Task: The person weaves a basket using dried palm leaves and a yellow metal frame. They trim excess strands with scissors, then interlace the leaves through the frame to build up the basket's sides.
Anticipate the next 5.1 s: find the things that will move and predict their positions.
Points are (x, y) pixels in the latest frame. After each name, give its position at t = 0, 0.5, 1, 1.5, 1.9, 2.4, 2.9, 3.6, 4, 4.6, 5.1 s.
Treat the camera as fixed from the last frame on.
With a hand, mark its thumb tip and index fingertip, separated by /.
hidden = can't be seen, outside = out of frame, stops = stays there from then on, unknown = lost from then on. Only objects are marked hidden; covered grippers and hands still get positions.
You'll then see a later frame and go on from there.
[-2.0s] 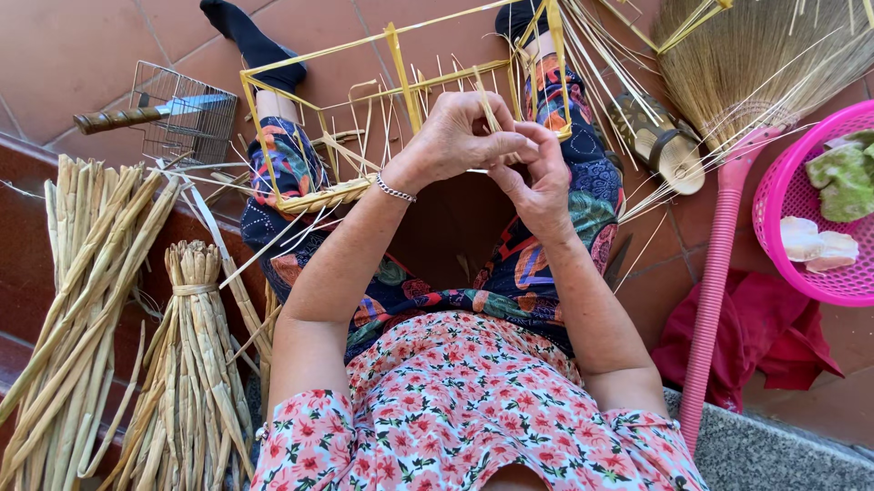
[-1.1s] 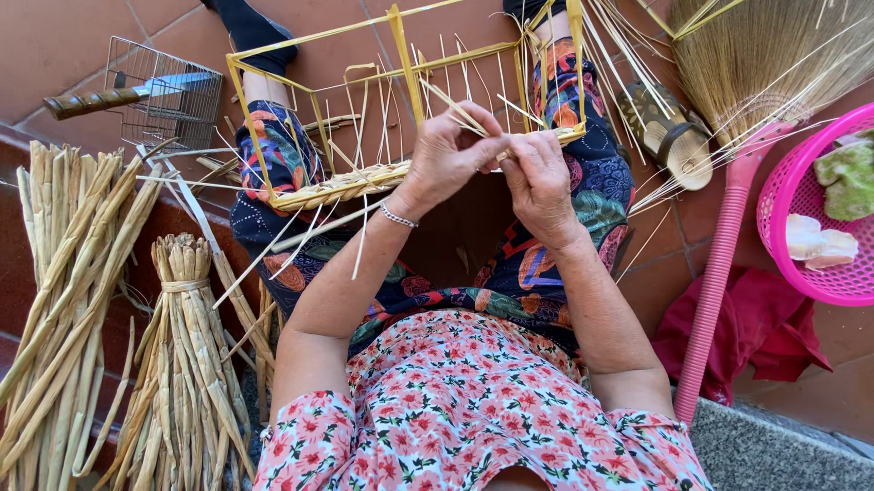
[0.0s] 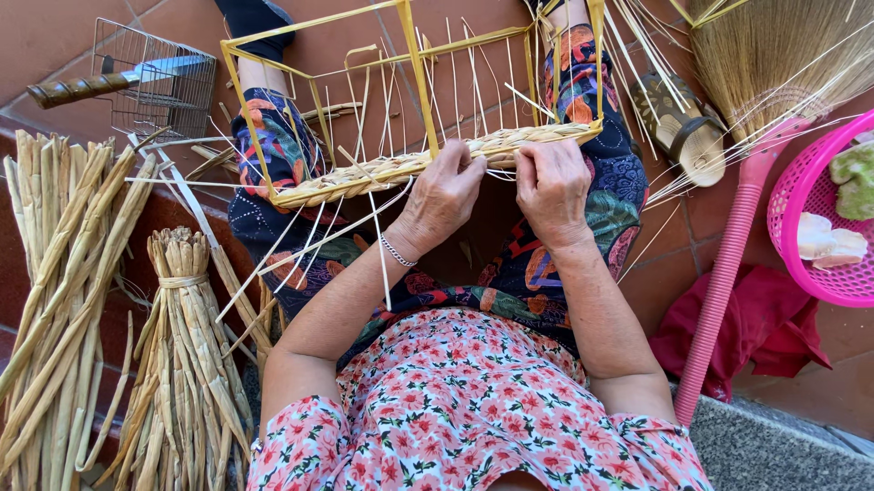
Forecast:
woven basket with yellow metal frame: (421, 109) (418, 105) (415, 107) (416, 103) (420, 105) (422, 103) (417, 105) (418, 109) (405, 118) (420, 104) (437, 83)
left hand: (479, 174)/(480, 161) (498, 127)/(510, 111) (511, 133)/(504, 128) (478, 58)/(486, 50) (486, 84)/(496, 55) (470, 125)/(457, 100) (458, 89)/(456, 94) (459, 75)/(451, 83) (465, 257)/(444, 214) (358, 244)/(301, 187) (340, 171)/(320, 167)
right hand: (519, 153)/(523, 152) (529, 150)/(527, 153) (557, 146)/(572, 139) (545, 151)/(586, 99) (555, 142)/(597, 94) (569, 102)/(567, 94) (609, 104)/(634, 88) (480, 151)/(489, 102) (490, 188)/(488, 175) (362, 215)/(348, 167) (336, 180)/(329, 168)

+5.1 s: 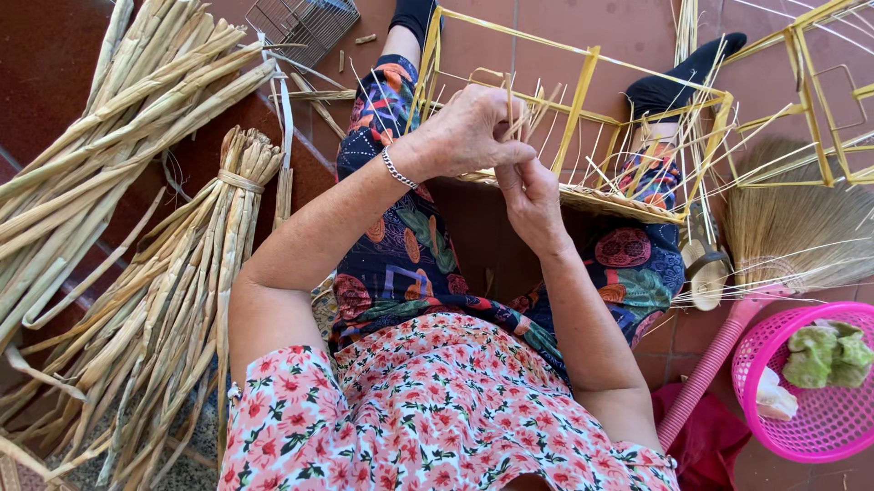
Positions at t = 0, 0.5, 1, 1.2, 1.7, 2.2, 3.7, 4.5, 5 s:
woven basket with yellow metal frame: (567, 130) (567, 130) (567, 130) (567, 130) (562, 123) (558, 117) (547, 115) stops
left hand: (529, 154)/(504, 142) (507, 167)/(501, 162) (443, 147)/(442, 138) (443, 137)/(435, 125) (427, 146)/(437, 120) (423, 146)/(434, 118) (450, 131)/(450, 118) unknown
right hand: (493, 161)/(491, 148) (485, 187)/(518, 150) (473, 157)/(478, 145) (471, 147)/(477, 133) (466, 138)/(472, 136) (467, 137)/(476, 141) (464, 148)/(476, 134) (496, 162)/(507, 129) (477, 154)/(506, 118)

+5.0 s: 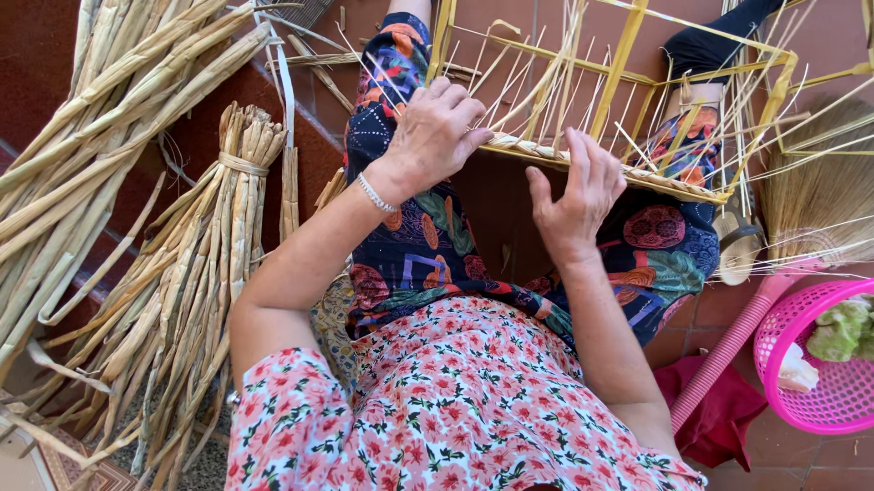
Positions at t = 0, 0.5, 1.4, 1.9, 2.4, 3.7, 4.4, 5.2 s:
woven basket with yellow metal frame: (601, 102) (596, 100) (584, 107) (588, 112) (602, 119) (582, 132) (577, 127) (605, 158)
left hand: (491, 134)/(484, 115) (491, 123)/(491, 118) (459, 153)/(458, 126) (463, 147)/(467, 123) (449, 156)/(449, 131) (501, 204)/(530, 166) (425, 157)/(408, 126) (460, 139)/(442, 124)
right hand: (530, 170)/(566, 134) (456, 193)/(457, 140) (544, 181)/(572, 143) (532, 161)/(542, 141) (632, 222)/(640, 215) (649, 238)/(674, 226) (708, 175)/(727, 166) (765, 161)/(781, 157)

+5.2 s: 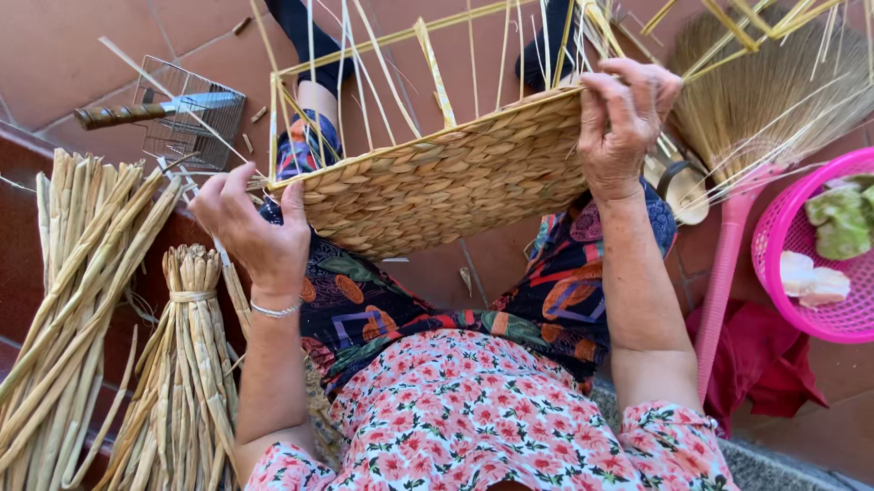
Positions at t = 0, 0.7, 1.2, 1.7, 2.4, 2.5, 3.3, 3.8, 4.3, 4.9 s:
woven basket with yellow metal frame: (437, 136) (442, 163) (450, 159) (446, 157) (434, 148) (436, 152) (444, 153) (439, 148) (434, 148) (463, 141)
left hand: (298, 175)/(267, 169) (538, 120)/(531, 120) (442, 197)/(448, 193) (414, 202)/(419, 199) (562, 129)/(571, 101) (601, 91)/(606, 53) (615, 25)/(602, 39) (596, 15)/(587, 18) (588, 51)/(575, 33) (417, 223)/(421, 210)
right hand: (584, 73)/(591, 64) (572, 115)/(573, 113) (610, 100)/(601, 97) (600, 103)/(607, 95) (603, 86)/(604, 82) (604, 87)/(605, 83) (595, 87)/(595, 85) (591, 85)/(594, 75) (589, 89)/(586, 81) (588, 89)/(591, 76)

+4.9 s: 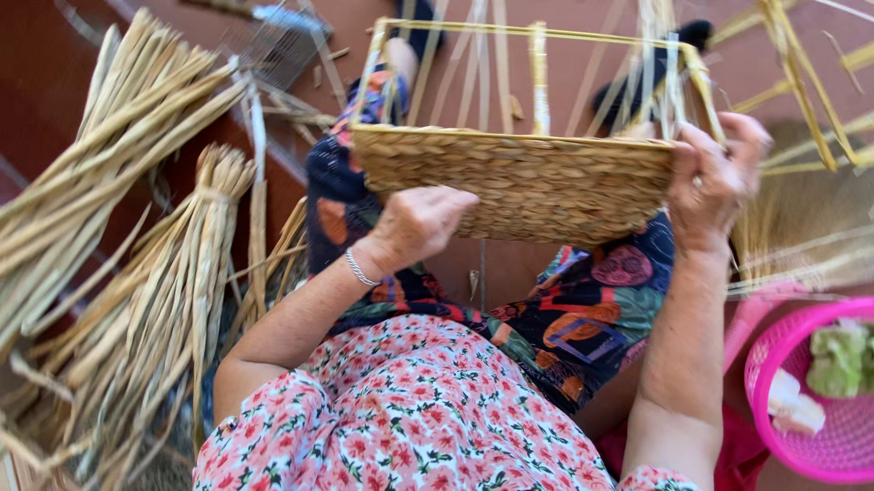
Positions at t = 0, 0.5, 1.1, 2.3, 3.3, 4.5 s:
woven basket with yellow metal frame: (526, 150) (544, 111) (512, 113) stops
long pale dried leaf strip: (258, 170) (258, 170) (260, 191) (396, 210) (235, 212) (235, 212)
small bunch of short dried leaves: (287, 239) (287, 239) (287, 239) (287, 239) (274, 193) (220, 197)
left hand: (461, 206)/(472, 194) (197, 147)/(202, 138) (250, 201)/(244, 204) (312, 248)/(319, 244) (287, 237)/(265, 229) (229, 229)/(234, 224)
right hand: (679, 140)/(686, 129) (640, 147)/(644, 134) (497, 152)/(494, 148) (446, 132)/(431, 137) (281, 160)/(281, 157) (307, 185)/(305, 182)

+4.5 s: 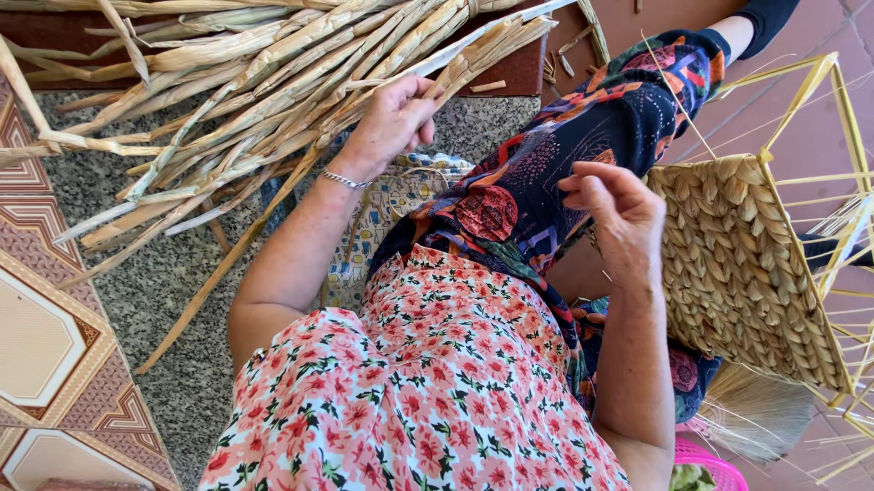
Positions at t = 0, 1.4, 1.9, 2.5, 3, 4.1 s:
small bunch of short dried leaves: (464, 65) (421, 117) stops
single tan dried leaf strand: hidden (629, 333) (662, 407) (618, 380) (593, 386) (611, 385)
left hand: (442, 105)/(448, 103) (703, 346)/(671, 354) (647, 416)/(617, 418) (585, 381)/(584, 382) (580, 374)/(599, 374) (587, 387)/(567, 387)
right hand: (587, 179)/(579, 166) (751, 353)/(718, 319) (760, 439)/(743, 412) (671, 413)/(672, 392) (596, 396)/(614, 400) (662, 396)/(656, 382)

